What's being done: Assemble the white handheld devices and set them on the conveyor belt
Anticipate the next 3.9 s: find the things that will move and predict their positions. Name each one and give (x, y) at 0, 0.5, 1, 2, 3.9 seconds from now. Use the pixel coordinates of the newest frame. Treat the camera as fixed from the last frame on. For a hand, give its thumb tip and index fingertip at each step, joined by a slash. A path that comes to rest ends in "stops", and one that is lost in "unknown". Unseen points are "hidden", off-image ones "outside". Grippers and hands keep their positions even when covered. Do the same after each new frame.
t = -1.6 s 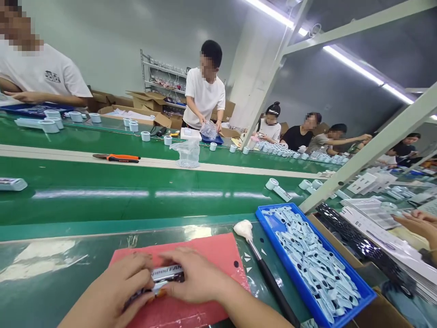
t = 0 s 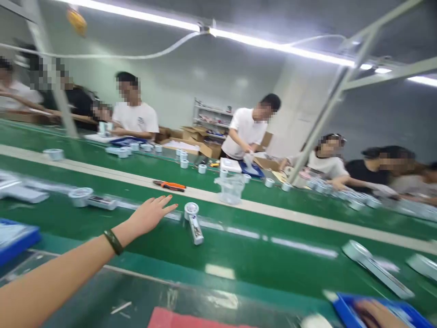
white handheld fan: (92, 199) (126, 253) outside outside outside

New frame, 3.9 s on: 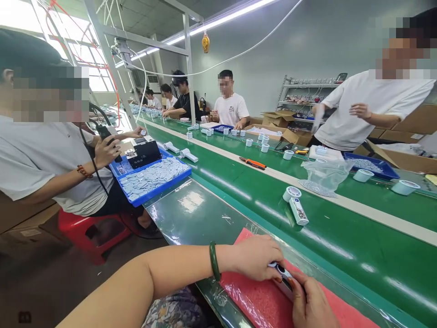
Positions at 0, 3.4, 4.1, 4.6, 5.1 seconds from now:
white handheld fan: (279, 273) (278, 193) stops
white handheld fan: (189, 155) (272, 275) (267, 262) (263, 268) (259, 273)
pale blue cover plate with black dot: hidden outside (278, 266) (274, 273) (271, 281)
left hand: (284, 283)/(281, 273) (266, 287)/(285, 282) (279, 268)/(286, 268) unknown
right hand: (292, 280)/(286, 280) outside (286, 268)/(279, 257) unknown

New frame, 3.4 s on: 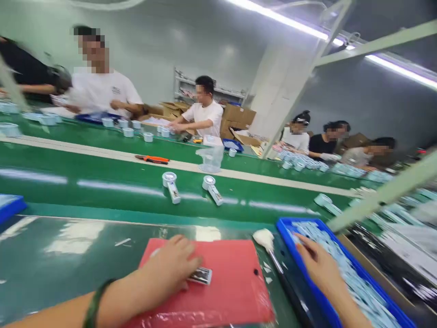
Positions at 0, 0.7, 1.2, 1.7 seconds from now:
white handheld fan: (184, 271) (178, 264) (178, 273) (179, 280)
pale blue cover plate with black dot: (298, 241) (182, 264) (182, 272) (181, 281)
left hand: (181, 287)/(194, 268) (182, 267)/(189, 260) unknown
right hand: (299, 244)/(293, 239) (191, 258)/(183, 253) unknown

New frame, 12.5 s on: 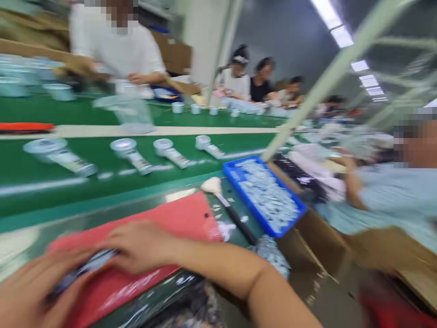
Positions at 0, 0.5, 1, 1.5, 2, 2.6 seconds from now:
white handheld fan: hidden (82, 279) (77, 272) (87, 253) (133, 229) (134, 227)
pale blue cover plate with black dot: hidden (94, 271) (93, 262) (91, 251) (134, 226) (137, 224)
mallet with white padded head: (229, 210) (229, 210) (229, 210) (229, 210) (219, 201) (173, 220)

